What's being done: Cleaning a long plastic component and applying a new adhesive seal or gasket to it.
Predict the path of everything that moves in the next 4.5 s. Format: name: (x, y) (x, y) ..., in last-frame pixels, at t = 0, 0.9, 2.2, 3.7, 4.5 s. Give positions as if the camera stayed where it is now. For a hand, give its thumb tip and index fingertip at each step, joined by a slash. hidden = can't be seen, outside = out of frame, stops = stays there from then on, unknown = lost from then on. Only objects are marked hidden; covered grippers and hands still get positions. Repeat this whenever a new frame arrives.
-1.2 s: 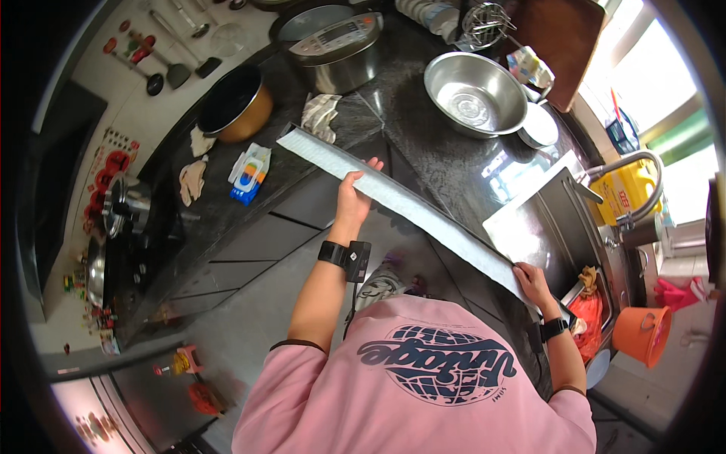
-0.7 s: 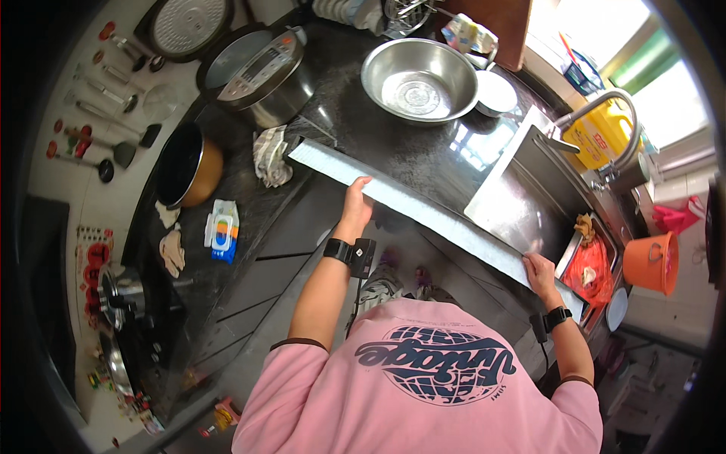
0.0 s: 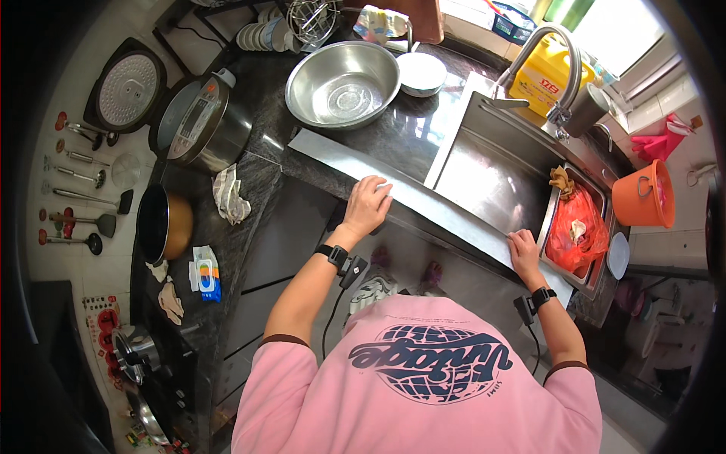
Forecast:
long dark plastic component with white strip: (437, 209) (441, 213) (453, 228) (461, 221) (471, 226)
left hand: (389, 199)/(390, 187) (396, 191)/(398, 177) (396, 194)/(400, 190) (428, 200)/(440, 185) (458, 213)/(468, 211)
right hand: (511, 242)/(512, 237) (503, 243)/(511, 232) (525, 275)/(531, 273) (532, 259)/(535, 251) (552, 273)/(558, 267)

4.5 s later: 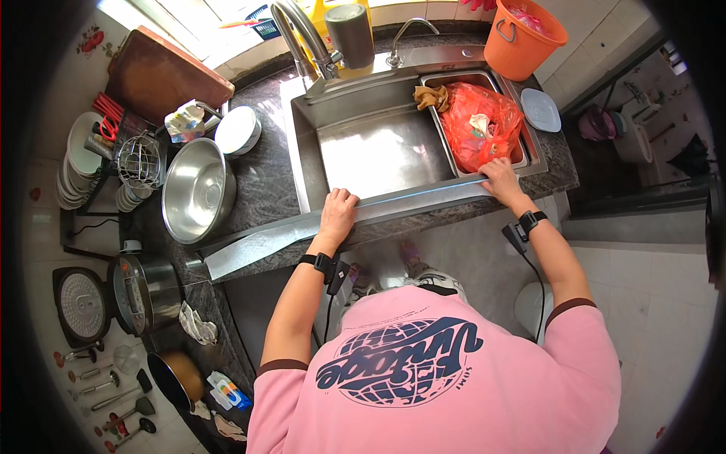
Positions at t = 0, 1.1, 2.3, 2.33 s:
long dark plastic component with white strip: (370, 210) (377, 208) (329, 220) (327, 220)
left hand: (352, 209)/(356, 201) (354, 209)/(355, 201) (294, 226)/(289, 210) (292, 227)/(286, 211)
right hand: (483, 183)/(484, 174) (508, 179)/(504, 168) (342, 213)/(334, 202) (342, 213)/(334, 204)

